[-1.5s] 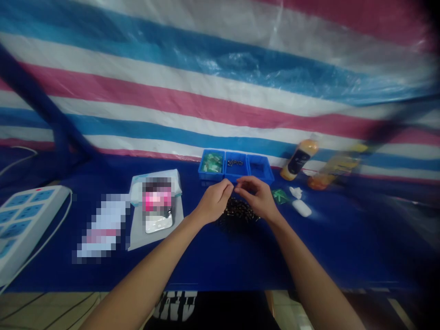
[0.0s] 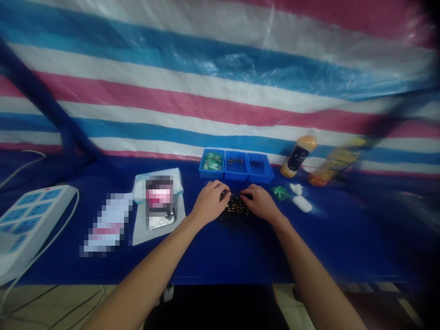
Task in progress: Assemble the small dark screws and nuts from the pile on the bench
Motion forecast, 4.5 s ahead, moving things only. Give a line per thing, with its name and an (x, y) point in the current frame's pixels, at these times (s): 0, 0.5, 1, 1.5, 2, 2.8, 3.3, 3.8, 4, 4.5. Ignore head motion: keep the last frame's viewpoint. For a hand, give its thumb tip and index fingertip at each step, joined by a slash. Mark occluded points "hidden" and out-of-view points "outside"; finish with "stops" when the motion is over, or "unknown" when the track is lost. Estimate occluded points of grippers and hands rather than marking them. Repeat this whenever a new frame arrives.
small dark screw and nut: hidden (240, 190) (236, 193) (236, 192) (236, 187) (248, 170) hidden hidden hidden hidden
left hand: (229, 193)/(230, 193) (229, 193)/(232, 189) (233, 196)/(236, 193) (235, 195)/(236, 192) (234, 192)/(233, 189) (224, 181)/(224, 184) (223, 189)/(226, 188) (229, 190)/(228, 191) (229, 190)/(229, 191) (236, 195)/(234, 191)
right hand: (242, 196)/(239, 195) (241, 191)/(242, 190) (237, 193)/(239, 195) (238, 192)/(237, 194) (240, 190)/(236, 182) (248, 178)/(246, 172) (241, 192)/(236, 192) (235, 198)/(242, 200) (237, 196)/(241, 201) (240, 186)/(236, 188)

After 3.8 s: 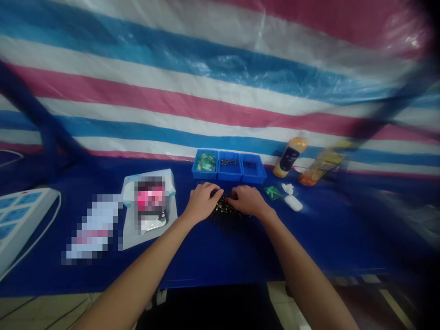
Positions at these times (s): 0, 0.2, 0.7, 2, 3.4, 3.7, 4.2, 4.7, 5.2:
small dark screw and nut: hidden hidden (229, 189) (249, 178) hidden hidden hidden hidden hidden
small dark screw and nut: hidden hidden hidden hidden (230, 192) (229, 192) (229, 192) (239, 173) hidden
left hand: (222, 191)/(222, 192) (223, 191)/(222, 192) (229, 196)/(227, 192) (223, 189)/(223, 189) (229, 197)/(227, 190) (229, 196)/(228, 193) (228, 194)/(227, 194) (223, 192)/(225, 192) (220, 192)/(223, 191)
right hand: (228, 199)/(235, 201) (230, 197)/(235, 202) (233, 187)/(229, 189) (249, 177)/(248, 180) (232, 192)/(231, 192) (231, 192)/(230, 193) (231, 192)/(229, 192) (243, 179)/(240, 177) (235, 198)/(233, 195)

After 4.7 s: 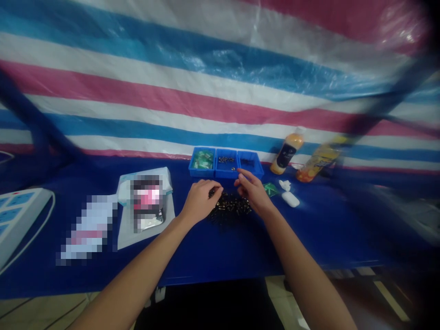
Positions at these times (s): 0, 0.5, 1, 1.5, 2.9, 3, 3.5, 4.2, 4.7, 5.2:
right hand: (240, 176)/(237, 175) (232, 195)/(231, 193) (230, 189)/(228, 188) (227, 190)/(226, 190) (224, 197)/(223, 193) (223, 198)/(224, 194) (224, 199)/(224, 201) (221, 207)/(221, 205) (224, 205)/(223, 205) (228, 194)/(229, 199)

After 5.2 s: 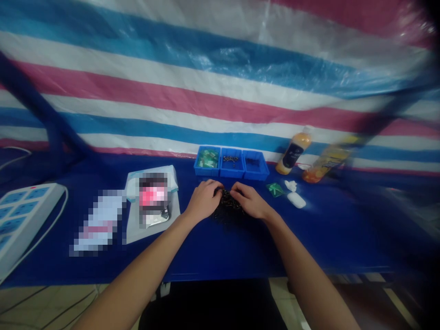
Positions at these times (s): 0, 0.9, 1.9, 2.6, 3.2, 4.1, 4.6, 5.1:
small dark screw and nut: (231, 192) (249, 181) (235, 188) (241, 180) hidden hidden hidden hidden
left hand: (220, 190)/(224, 188) (223, 191)/(225, 190) (230, 191)/(230, 186) (224, 182)/(228, 178) (222, 185)/(225, 184) (222, 192)/(226, 190) (222, 188)/(225, 188) (230, 191)/(230, 187)
right hand: (232, 192)/(234, 198) (248, 178)/(252, 185) (236, 187)/(238, 192) (243, 180)/(241, 182) (236, 187)/(237, 186) (230, 199)/(227, 200) (232, 190)/(228, 190) (234, 186)/(232, 186)

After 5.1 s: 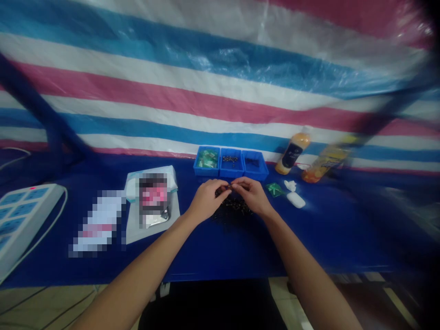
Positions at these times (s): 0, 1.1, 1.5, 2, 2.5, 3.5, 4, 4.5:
small dark screw and nut: (230, 186) (235, 182) (238, 173) hidden hidden hidden hidden hidden
left hand: (229, 191)/(230, 187) (225, 184)/(228, 187) (225, 187)/(227, 189) (219, 191)/(221, 190) (218, 193)/(222, 193) (219, 191)/(223, 190) (229, 190)/(227, 190) (226, 191)/(227, 189)
right hand: (234, 186)/(232, 186) (237, 180)/(237, 188) (241, 177)/(238, 181) (228, 199)/(229, 193) (229, 201)/(229, 200) (231, 190)/(229, 191) (234, 184)/(232, 187) (233, 185)/(233, 195)

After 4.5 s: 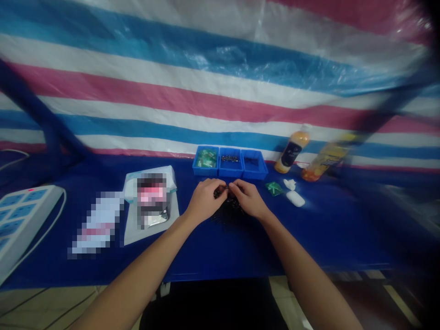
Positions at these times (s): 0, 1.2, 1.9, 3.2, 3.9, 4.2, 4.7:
left hand: (225, 191)/(226, 188) (219, 193)/(220, 193) (211, 193)/(212, 192) (211, 190)/(214, 189) (221, 188)/(222, 190) (224, 187)/(224, 193) (224, 186)/(224, 188)
right hand: (232, 185)/(232, 194) (230, 197)/(229, 197) (231, 197)/(231, 197) (228, 203)/(226, 199) (229, 190)/(226, 190) (229, 188)/(225, 186) (230, 188)/(225, 186)

